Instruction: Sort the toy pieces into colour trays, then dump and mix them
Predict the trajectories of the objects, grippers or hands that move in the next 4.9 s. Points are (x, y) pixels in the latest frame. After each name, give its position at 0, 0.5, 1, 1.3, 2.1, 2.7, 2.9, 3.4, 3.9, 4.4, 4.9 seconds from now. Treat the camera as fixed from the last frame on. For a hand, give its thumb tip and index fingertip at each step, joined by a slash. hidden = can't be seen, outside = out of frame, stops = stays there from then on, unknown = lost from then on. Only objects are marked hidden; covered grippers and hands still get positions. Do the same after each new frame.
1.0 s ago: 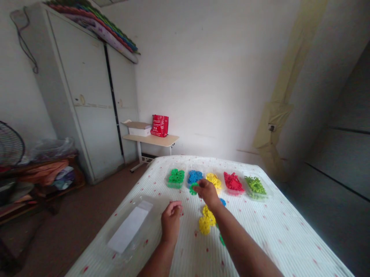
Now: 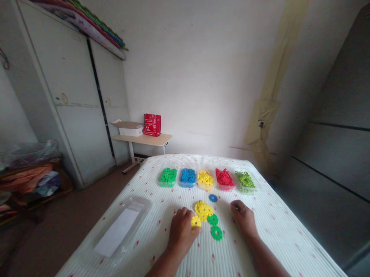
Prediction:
yellow snowflake disc: (196, 222) (201, 196) hidden hidden hidden hidden hidden hidden hidden hidden hidden
yellow snowflake disc: hidden (203, 214) (203, 214) (204, 213) (203, 210) (204, 175) hidden hidden hidden hidden hidden
left hand: (195, 227)/(195, 221) (201, 200)/(203, 200) (195, 204)/(197, 203) (203, 210)/(204, 203) (200, 211)/(205, 204) (205, 180)/(202, 174) (199, 188)/(198, 185) (175, 212)/(175, 211) stops
right hand: (232, 205)/(231, 207) (233, 206)/(231, 208) (233, 206)/(230, 209) (232, 207)/(230, 209) (233, 208)/(230, 210) (233, 207)/(230, 209) (233, 208)/(230, 210) (210, 211)/(210, 210) (200, 210)/(195, 203) (200, 212)/(196, 208) (208, 195)/(205, 194)

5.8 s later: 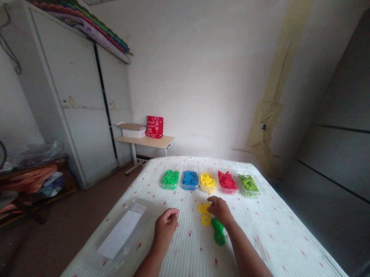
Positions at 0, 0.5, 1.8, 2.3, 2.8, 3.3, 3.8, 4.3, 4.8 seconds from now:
yellow snowflake disc: (208, 206) (209, 207) (220, 182) hidden hidden hidden hidden hidden hidden
blue snowflake disc: (216, 201) (216, 201) (216, 201) (216, 201) (216, 201) (215, 201) (202, 171) (197, 174) hidden
right hand: (212, 208)/(208, 201) (212, 211)/(210, 210) (224, 191)/(222, 191) (223, 183)/(219, 183) (219, 174)/(217, 172) (217, 200)/(218, 201) (205, 177)/(205, 172) (224, 216)/(221, 218) (222, 227)/(220, 222)

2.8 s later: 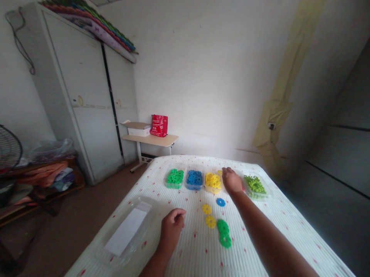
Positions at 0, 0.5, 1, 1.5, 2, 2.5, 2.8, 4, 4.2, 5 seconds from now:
blue snowflake disc: (220, 202) (220, 202) (207, 171) (202, 174) hidden hidden hidden hidden hidden hidden
green snowflake disc: (223, 227) (223, 227) (223, 227) (223, 227) (222, 227) (197, 200) hidden hidden hidden hidden
left hand: (183, 216)/(186, 214) (184, 216)/(186, 215) (183, 216)/(186, 214) (185, 217)/(187, 216) (184, 217)/(187, 216) (184, 216)/(187, 214) (182, 215)/(185, 215) (209, 217)/(213, 213) (208, 214)/(210, 206) (200, 224)/(203, 220)
right hand: (225, 174)/(222, 173) (222, 201)/(223, 202) (210, 178)/(210, 172) (229, 218)/(226, 220) (227, 230)/(225, 223) (198, 199)/(199, 198) (193, 179)/(193, 177) (240, 218)/(238, 221) stops

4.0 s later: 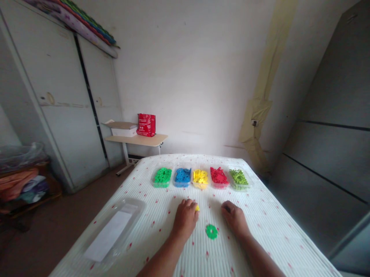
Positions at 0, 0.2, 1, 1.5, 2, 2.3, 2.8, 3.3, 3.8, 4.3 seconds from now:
pair of yellow snowflake discs: (197, 209) (195, 206) (190, 215) (199, 173) hidden hidden hidden hidden hidden hidden
left hand: (196, 211)/(200, 207) (194, 209)/(197, 201) (187, 219)/(190, 216) (200, 187)/(198, 183) (210, 231)/(210, 224) (207, 239)/(211, 239) unknown

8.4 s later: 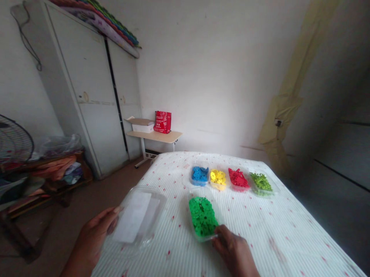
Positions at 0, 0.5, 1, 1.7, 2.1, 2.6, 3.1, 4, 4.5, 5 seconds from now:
clear tray of green discs: (203, 217) (220, 239) stops
clear plastic lid with label: hidden (180, 220) (220, 218) (223, 206) (220, 223) (220, 234) stops
right hand: (214, 237)/(215, 239) (244, 254)/(238, 241) (238, 217)/(234, 215) (245, 213)/(244, 212) (246, 244)/(238, 239) (244, 268)/(235, 258) (243, 239)/(239, 227) (223, 204)/(224, 210) (223, 204)/(225, 210) (217, 201)/(221, 208)

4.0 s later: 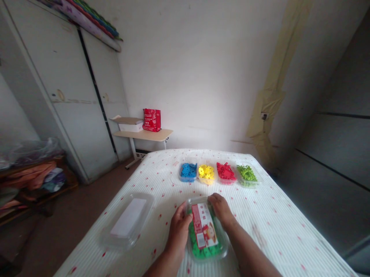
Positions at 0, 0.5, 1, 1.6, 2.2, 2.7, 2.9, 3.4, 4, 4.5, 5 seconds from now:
clear tray of green discs: (205, 232) (205, 233) (205, 234) (204, 235) (205, 235) (205, 236) (204, 235) (206, 238) (206, 238) (209, 233) (286, 224)
clear plastic lid with label: (205, 228) (205, 228) (205, 229) (204, 230) (205, 230) (205, 231) (204, 231) (205, 233) (206, 233) (208, 228) (286, 219)
left hand: (192, 214)/(191, 202) (194, 217)/(196, 205) (194, 200)/(193, 204) (194, 201)/(192, 204) (189, 232)/(188, 227) (191, 231)/(186, 243) (190, 231)/(186, 244) (192, 238)/(188, 242) (197, 249)/(191, 231) (201, 245)/(193, 228) (211, 248)/(208, 240)
right hand: (210, 198)/(211, 204) (210, 198)/(212, 204) (204, 196)/(208, 202) (203, 196)/(207, 203) (224, 234)/(229, 243) (224, 238)/(227, 249) (223, 239)/(227, 249) (224, 245)/(227, 252) (224, 261)/(229, 256) (227, 245)/(227, 241) (319, 238)/(309, 232)

